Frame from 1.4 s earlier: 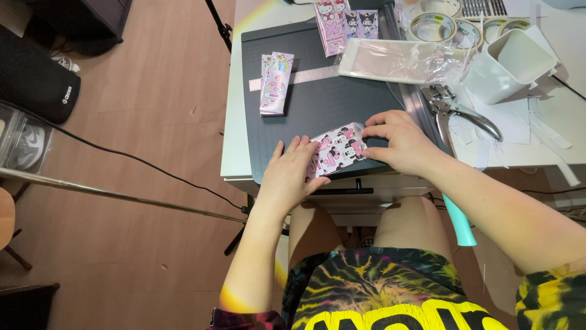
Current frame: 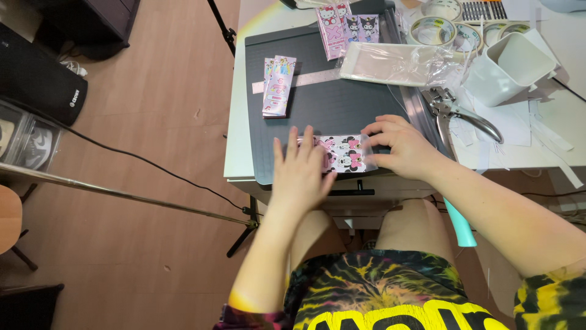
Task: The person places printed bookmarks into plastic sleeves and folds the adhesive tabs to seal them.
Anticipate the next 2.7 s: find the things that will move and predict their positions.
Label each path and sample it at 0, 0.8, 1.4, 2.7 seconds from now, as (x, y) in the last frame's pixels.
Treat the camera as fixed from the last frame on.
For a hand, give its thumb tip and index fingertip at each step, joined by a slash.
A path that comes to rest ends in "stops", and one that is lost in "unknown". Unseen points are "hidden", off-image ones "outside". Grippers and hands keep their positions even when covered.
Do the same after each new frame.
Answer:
Minnie and Mickey Mouse bookmarks in a clear sleeve: (333, 154) (326, 155) (332, 162) (360, 155)
left hand: (334, 176)/(323, 150) (355, 181)/(346, 147) (334, 185)/(318, 154) (358, 143)/(363, 150)
right hand: (366, 162)/(364, 150) (362, 166)/(363, 161) (359, 184)/(361, 156) (377, 130)/(374, 111)

